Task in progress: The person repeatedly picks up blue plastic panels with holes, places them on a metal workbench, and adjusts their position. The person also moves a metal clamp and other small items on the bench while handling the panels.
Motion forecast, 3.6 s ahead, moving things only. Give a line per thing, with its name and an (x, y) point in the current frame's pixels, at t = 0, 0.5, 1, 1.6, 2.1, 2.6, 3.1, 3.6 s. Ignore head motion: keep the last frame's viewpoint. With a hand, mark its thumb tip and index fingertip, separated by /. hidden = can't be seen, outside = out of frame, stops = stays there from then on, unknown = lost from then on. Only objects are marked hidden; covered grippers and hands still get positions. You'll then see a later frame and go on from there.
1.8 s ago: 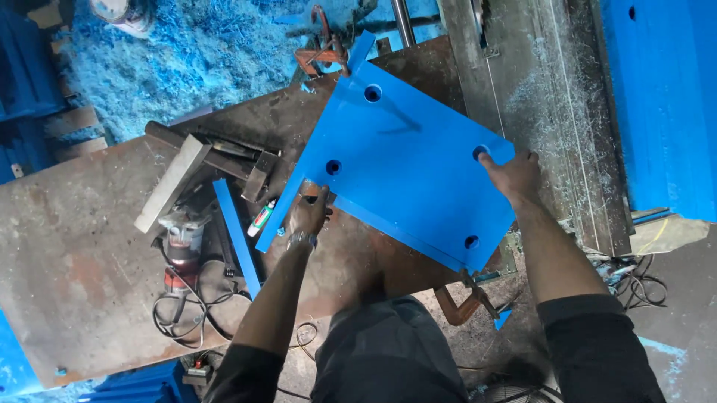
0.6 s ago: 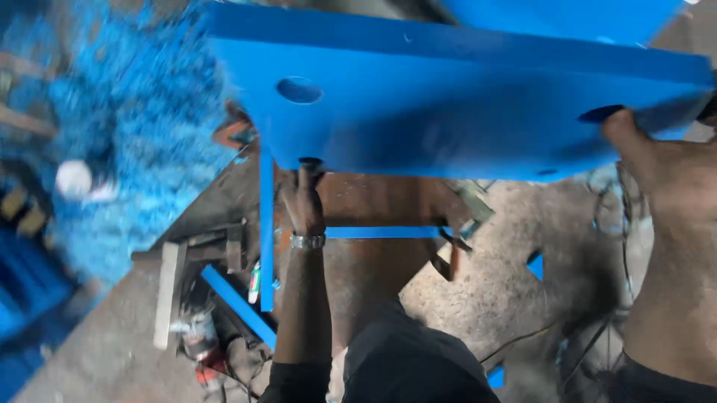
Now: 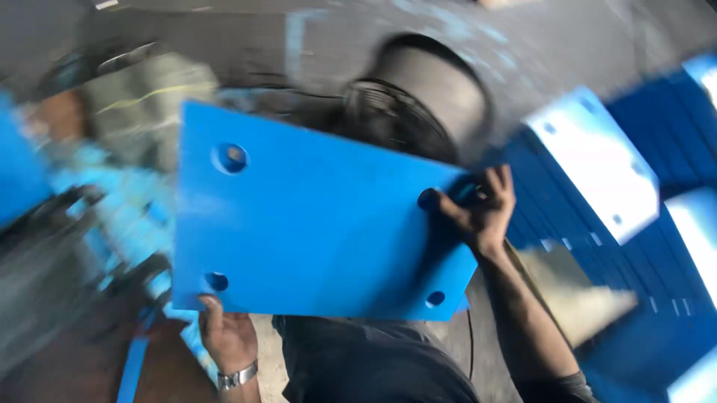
blue four-hole plastic panel with a cut corner: (319, 218) (518, 244) (573, 234) (587, 221) (586, 217) (586, 217) hidden hidden
left hand: (209, 302)/(218, 282) (440, 212)/(432, 222) (541, 173)/(511, 182) (573, 161)/(553, 148) (551, 153)/(541, 142) (493, 157)/(471, 160) (417, 197)/(413, 195) (363, 51)/(357, 55)
right hand: (436, 204)/(462, 177) (594, 260)/(613, 274) (626, 267)/(641, 289) (604, 299)/(616, 305) (580, 298)/(583, 318) (574, 231)/(564, 239) (534, 162)/(527, 168) (414, 38)/(407, 45)

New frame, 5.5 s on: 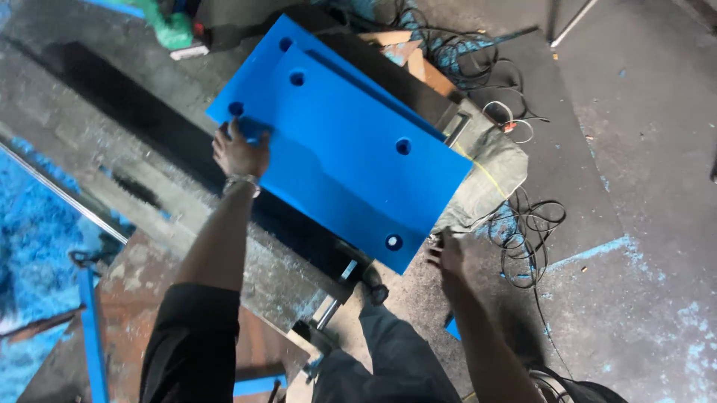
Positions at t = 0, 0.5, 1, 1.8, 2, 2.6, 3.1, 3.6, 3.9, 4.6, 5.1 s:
blue rectangular four-hole plastic panel: (353, 157) (356, 208) (346, 194) (162, 308) (168, 311) (223, 285) (226, 274) (235, 255) (219, 255) (216, 249) (227, 247)
left hand: (267, 134)/(236, 119) (260, 178)/(246, 180) (196, 172)/(206, 188) (53, 335)/(80, 339) (76, 333)/(98, 339) (134, 289)/(149, 297) (151, 276)/(154, 277) (163, 282)/(156, 272) (153, 292)/(150, 283) (165, 290)/(166, 283) (166, 389)/(172, 369)
right hand: (455, 230)/(443, 236) (459, 220)/(454, 227) (484, 218)/(474, 213) (245, 264)/(285, 274) (243, 276)/(281, 283) (307, 266)/(335, 280) (297, 260)/(324, 275) (335, 242)/(345, 263) (318, 252)/(334, 261) (309, 284)/(319, 279) (302, 292)/(309, 279)

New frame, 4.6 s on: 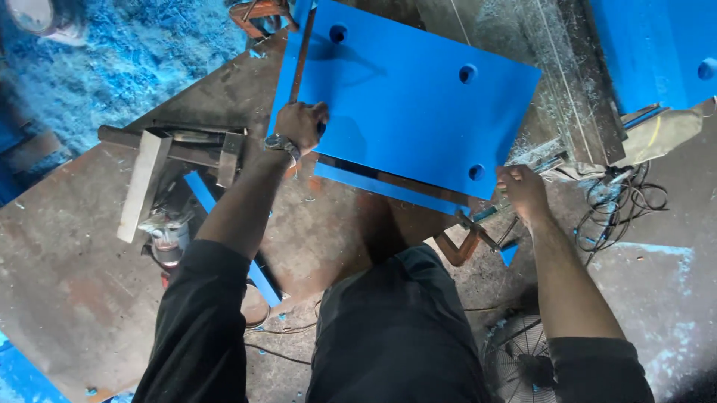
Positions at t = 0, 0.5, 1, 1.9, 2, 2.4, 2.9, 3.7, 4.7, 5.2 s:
blue rectangular four-hole plastic panel: (417, 98) (421, 99) (424, 98) (439, 89) (437, 88) (427, 77) (427, 103) (426, 100) (418, 105) (416, 106)
left hand: (321, 123)/(324, 115) (311, 228)/(306, 209) (312, 120)/(305, 108) (302, 186)/(295, 163) (297, 208)/(288, 190) (312, 138)/(313, 113) (330, 149)/(327, 126) (322, 146)/(323, 126) (319, 153)/(319, 132) (319, 153)/(316, 131)
right hand: (504, 173)/(509, 171) (496, 180)/(501, 168) (477, 196)/(486, 169) (490, 186)/(501, 167) (489, 185)/(500, 167) (490, 183)/(498, 157) (490, 203)/(492, 177) (486, 203)/(487, 181) (482, 196)/(478, 178) (488, 196)/(477, 180)

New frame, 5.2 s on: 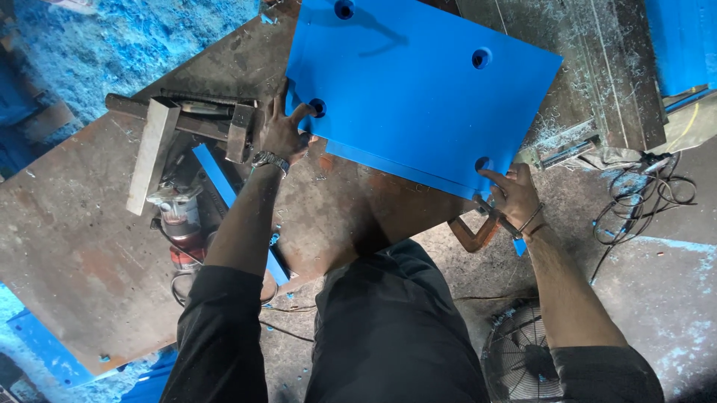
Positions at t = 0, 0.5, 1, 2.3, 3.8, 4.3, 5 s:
blue rectangular four-hole plastic panel: (422, 87) (424, 79) (442, 83) (420, 108) (428, 95) (423, 107) (424, 97)
left hand: (315, 137)/(312, 113) (322, 106)/(310, 82) (360, 6)/outside (336, 52)/(343, 30) (336, 163)/(321, 118) stops
right hand: (492, 187)/(482, 171) (488, 193)/(485, 177) (497, 188)/(496, 190) (446, 209)/(461, 190) (447, 200)/(467, 177) (446, 202)/(461, 185) (450, 191)/(460, 180)

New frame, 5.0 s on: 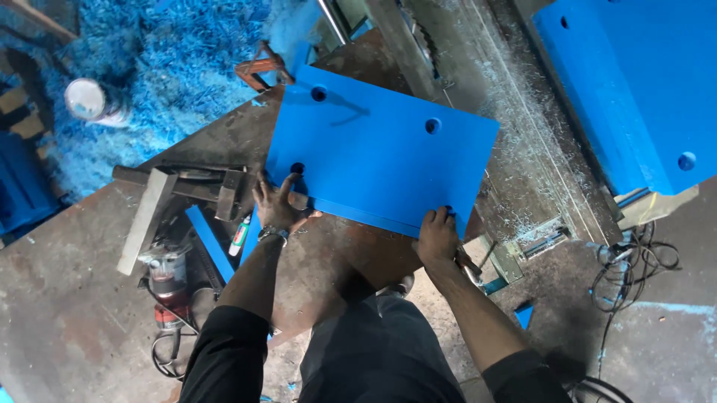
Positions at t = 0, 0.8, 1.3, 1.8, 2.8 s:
blue rectangular four-hole plastic panel: (387, 151) (375, 144) (373, 145) (372, 128) (404, 116)
left hand: (313, 214)/(296, 175) (310, 209)/(287, 171) (307, 208)/(286, 170) (299, 197)/(280, 156) (296, 146)/(270, 120)
right hand: (425, 233)/(430, 220) (414, 227)/(428, 204) (412, 226)/(425, 205) (413, 209)/(420, 200) (421, 210)/(437, 191)

